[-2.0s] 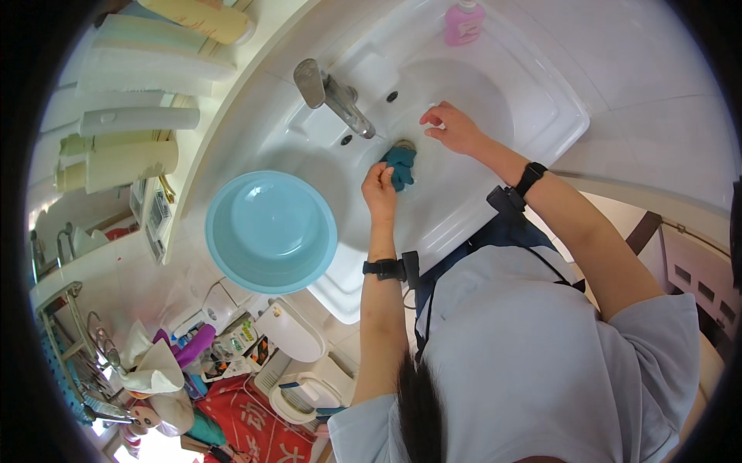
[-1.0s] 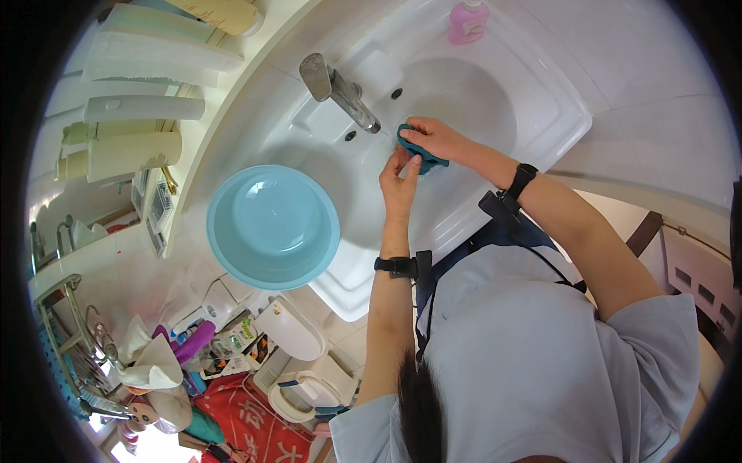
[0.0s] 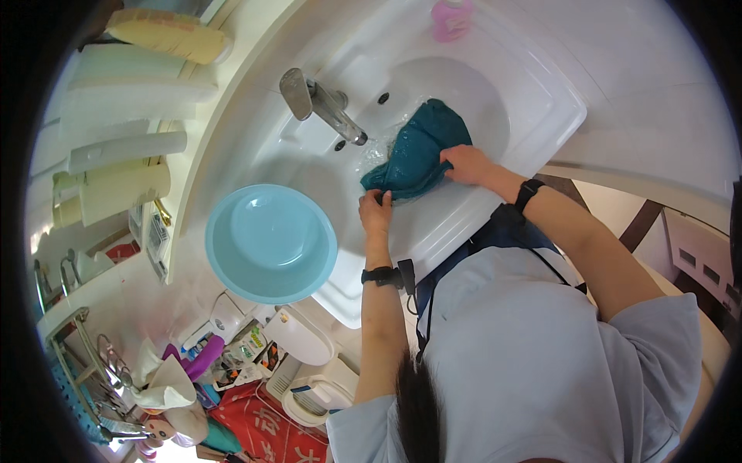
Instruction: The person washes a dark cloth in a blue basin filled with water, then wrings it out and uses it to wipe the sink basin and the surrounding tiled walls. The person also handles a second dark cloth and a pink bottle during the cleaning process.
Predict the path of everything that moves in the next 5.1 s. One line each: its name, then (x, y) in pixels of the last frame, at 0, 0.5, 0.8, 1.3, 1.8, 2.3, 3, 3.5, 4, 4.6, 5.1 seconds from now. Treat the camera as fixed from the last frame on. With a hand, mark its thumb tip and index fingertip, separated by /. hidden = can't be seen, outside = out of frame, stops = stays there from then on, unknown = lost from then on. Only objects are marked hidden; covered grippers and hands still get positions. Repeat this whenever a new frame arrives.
dark teal cloth: (417, 150) (414, 157) (416, 155) (430, 161) (417, 158) (427, 161) (430, 179) (414, 165) (436, 162) (410, 171) (406, 162)
left hand: (391, 189)/(377, 189) (394, 187)/(377, 172) (413, 188)/(402, 168) (432, 156)/(426, 154) (407, 182)/(397, 159) (442, 158)/(432, 158) (418, 167)/(402, 158) (406, 179)/(394, 162) (450, 159)/(434, 153) (406, 179)/(390, 164) (397, 142)/(390, 145)
right hand: (449, 172)/(443, 161) (426, 180)/(422, 174) (434, 156)/(442, 144) (420, 147)/(411, 147) (433, 153)/(435, 152) (422, 146)/(413, 151) (436, 155)/(435, 159) (429, 158)/(437, 149) (423, 144)/(412, 152) (425, 157)/(424, 161) (405, 136)/(397, 141)

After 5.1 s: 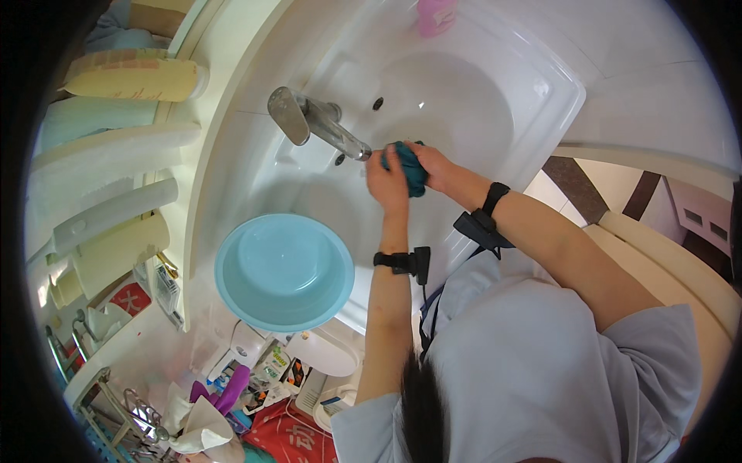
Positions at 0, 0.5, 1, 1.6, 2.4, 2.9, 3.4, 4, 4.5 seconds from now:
dark teal cloth: (408, 168) (389, 166) (384, 155) (376, 158) (389, 158) (398, 160) (392, 145) (400, 145) (395, 158)
left hand: (397, 149)/(390, 153) (364, 160)/(366, 160) (367, 159)/(361, 157) (350, 165)/(332, 165) (388, 158)/(367, 144) (413, 158)/(405, 165) (400, 144)/(382, 137) (414, 152)/(406, 159) (398, 157)/(393, 157)
right hand: (404, 141)/(396, 147) (379, 149)/(376, 143) (401, 149)/(380, 125) (392, 136)/(392, 126) (379, 165)/(371, 159) (395, 154)/(384, 161) (394, 143)/(383, 148) (399, 143)/(391, 151) (399, 137)/(385, 148)

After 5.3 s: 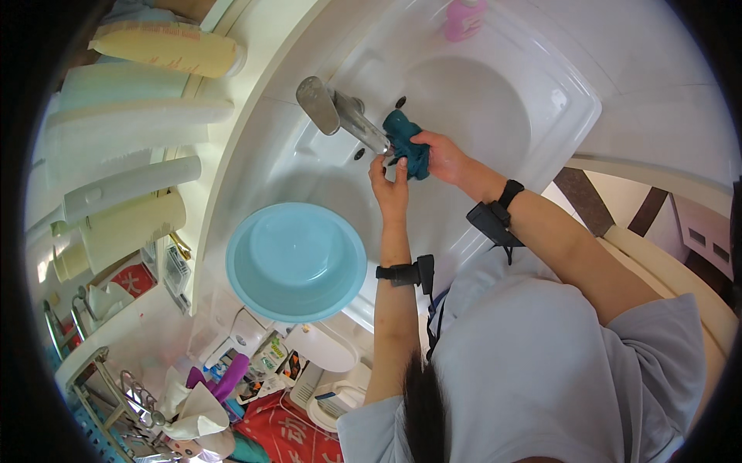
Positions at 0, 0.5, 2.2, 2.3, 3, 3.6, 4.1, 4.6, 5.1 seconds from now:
dark teal cloth: (406, 145) (390, 170) (410, 171) (413, 172) (409, 162) (409, 163) (413, 160) stops
left hand: (400, 160)/(389, 157) (360, 180)/(364, 179) (395, 143)/(392, 151) (397, 143)/(394, 151) (401, 150)/(394, 148) (388, 152)/(388, 150) (401, 149)/(397, 148) (393, 151)/(390, 151) (402, 148)/(397, 146)
right hand: (411, 134)/(396, 135) (395, 155)/(389, 156) (398, 136)/(397, 151) (399, 134)/(396, 148) (400, 129)/(397, 143) (412, 127)/(405, 139) (401, 139)/(405, 146) stops

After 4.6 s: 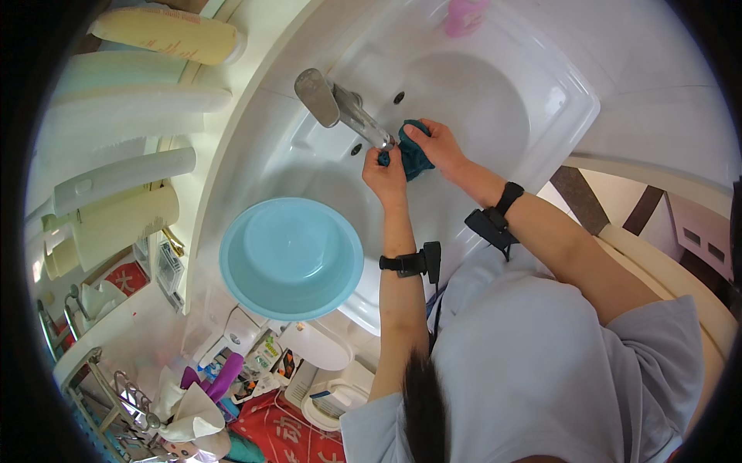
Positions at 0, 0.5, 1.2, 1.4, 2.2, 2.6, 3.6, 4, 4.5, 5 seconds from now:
dark teal cloth: (412, 153) (412, 151) (408, 154) (410, 148) (418, 133) (403, 156) (412, 151) (409, 149) (417, 157) (415, 168)
left hand: (389, 146)/(386, 146) (399, 144)/(395, 142) (382, 146)/(383, 149) (389, 151)/(386, 151) (368, 152)/(370, 143) (381, 143)/(385, 142) (436, 150)/(427, 155) (409, 141)/(404, 148) (430, 153)/(424, 158) (388, 157)/(395, 150)
right hand: (405, 128)/(408, 139) (401, 129)/(404, 136) (409, 125)/(404, 135) (415, 116)/(406, 125) (443, 94)/(430, 99) (431, 127)/(423, 134) (414, 138)/(410, 148) (407, 134)/(402, 143) (423, 140)/(414, 147) (419, 162)/(410, 151)

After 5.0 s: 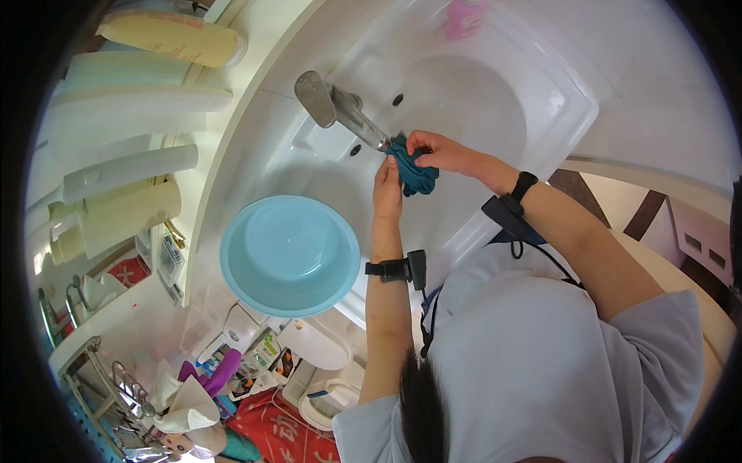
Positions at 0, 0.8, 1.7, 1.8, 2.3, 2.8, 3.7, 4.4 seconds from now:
dark teal cloth: (414, 168) (406, 148) (429, 158) (432, 160) (440, 168) (430, 160) (437, 164) (455, 194)
left hand: (388, 156)/(395, 150) (385, 177)/(368, 185) (393, 206)/(394, 200) (386, 198)/(386, 191) (411, 212)/(409, 209) (409, 201)/(407, 198) (411, 203)/(409, 203) (419, 244)/(418, 247)
right hand: (418, 162)/(410, 151) (434, 117)/(434, 106) (475, 136)/(465, 131) (474, 125)/(464, 120) (483, 144)/(470, 139) (472, 138)/(463, 135) (481, 152)/(470, 140) (501, 199)/(498, 185)

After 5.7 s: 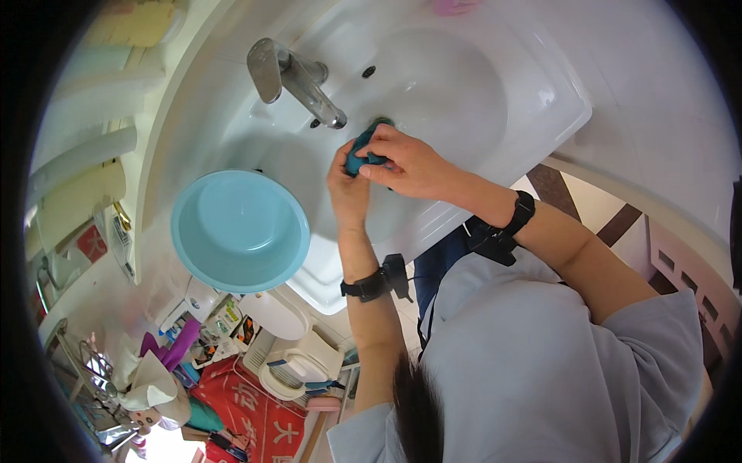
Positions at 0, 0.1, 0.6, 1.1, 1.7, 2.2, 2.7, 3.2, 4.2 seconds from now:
dark teal cloth: (364, 150) (354, 152) (378, 138) (382, 106) (367, 118) (369, 121) (359, 125) (365, 129) (372, 124)
left hand: (368, 161)/(362, 144) (352, 156)/(348, 139) (379, 140)/(370, 146) (366, 111)/(363, 118) (343, 108)/(345, 120) (335, 113)/(342, 116) (330, 111)/(327, 115) (343, 116)/(341, 119) (358, 129)/(355, 126)
right hand: (366, 177)/(364, 162) (365, 174)/(358, 148) (371, 133)/(359, 138) (367, 118)/(352, 124) (360, 123)/(352, 121) (369, 115)/(366, 110) (358, 120)/(352, 119) (364, 104)/(361, 111) (376, 102)/(375, 115)

